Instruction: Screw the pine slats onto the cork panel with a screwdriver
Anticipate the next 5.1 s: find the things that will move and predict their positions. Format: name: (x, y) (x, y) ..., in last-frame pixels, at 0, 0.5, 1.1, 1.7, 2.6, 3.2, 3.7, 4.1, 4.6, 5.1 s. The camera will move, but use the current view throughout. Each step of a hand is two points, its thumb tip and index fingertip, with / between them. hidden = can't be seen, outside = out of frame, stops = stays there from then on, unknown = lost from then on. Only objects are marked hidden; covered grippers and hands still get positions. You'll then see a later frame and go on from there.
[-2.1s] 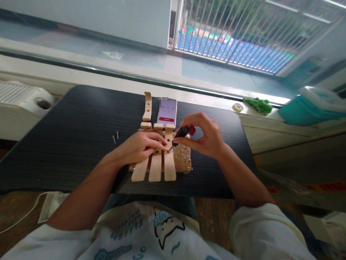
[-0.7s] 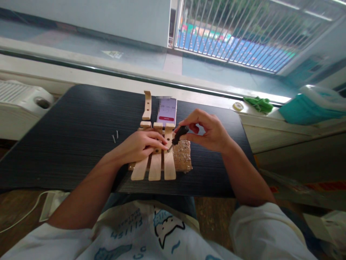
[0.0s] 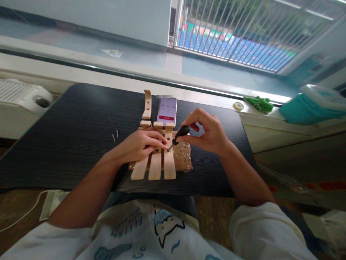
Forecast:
right hand: (175, 141)/(185, 129) (173, 138)/(188, 129) (178, 141)/(177, 129) (186, 136)/(180, 126) (183, 134)/(173, 129) (181, 135)/(176, 128) (179, 135)/(180, 126) (176, 136)/(184, 125) (173, 134)/(181, 123) (184, 133)/(180, 126)

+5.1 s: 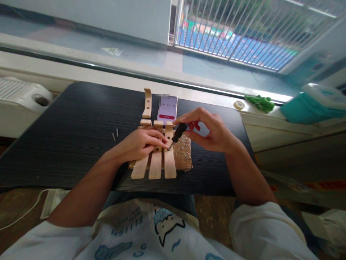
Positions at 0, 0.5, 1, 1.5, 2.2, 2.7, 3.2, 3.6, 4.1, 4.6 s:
right hand: (185, 132)/(180, 125) (183, 134)/(182, 124) (179, 135)/(181, 127) (176, 131)/(185, 125) (174, 131)/(181, 121) (185, 134)/(182, 128) (182, 135)/(177, 124) (178, 136)/(179, 126) (176, 133)/(182, 126) (174, 137)/(187, 128)

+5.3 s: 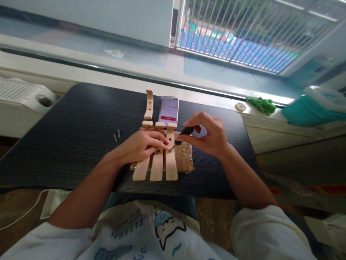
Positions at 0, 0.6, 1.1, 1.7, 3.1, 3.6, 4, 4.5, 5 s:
right hand: (176, 139)/(186, 131) (188, 136)/(183, 129) (185, 137)/(188, 129) (179, 143)/(182, 131) (187, 135)/(182, 128) (185, 136)/(176, 129) (183, 137)/(178, 129) (178, 137)/(183, 129) (175, 140)/(181, 129)

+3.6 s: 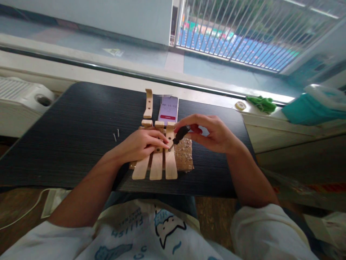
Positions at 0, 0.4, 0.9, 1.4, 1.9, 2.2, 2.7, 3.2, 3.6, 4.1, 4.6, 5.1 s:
right hand: (184, 135)/(175, 128) (182, 135)/(177, 128) (178, 136)/(183, 128) (175, 139)/(180, 128) (184, 137)/(179, 130) (183, 138)/(177, 127) (180, 137)/(174, 130) (176, 135)/(180, 126) (176, 132)/(182, 123) (176, 136)/(179, 126) (184, 137)/(179, 129) (180, 139)/(185, 126)

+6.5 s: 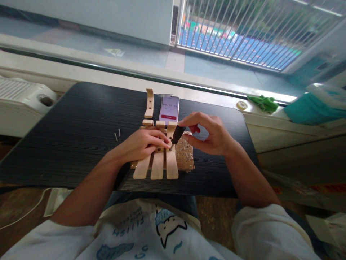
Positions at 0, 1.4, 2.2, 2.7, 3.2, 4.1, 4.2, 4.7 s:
right hand: (184, 136)/(178, 129) (179, 137)/(177, 127) (176, 134)/(185, 129) (174, 139)/(181, 128) (184, 136)/(179, 130) (180, 137)/(175, 129) (180, 136)/(177, 126) (178, 135)/(180, 126)

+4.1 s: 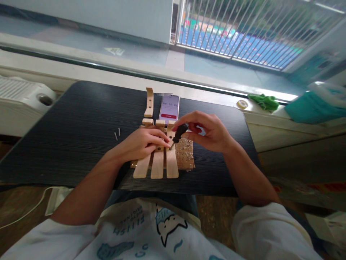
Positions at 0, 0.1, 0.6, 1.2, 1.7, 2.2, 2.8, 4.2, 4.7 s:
right hand: (180, 136)/(175, 128) (180, 135)/(177, 125) (178, 134)/(180, 125) (175, 135)/(185, 127) (172, 137)/(183, 124) (178, 137)/(180, 128) (182, 137)/(179, 129) (177, 135)/(178, 126) (174, 135)/(180, 126)

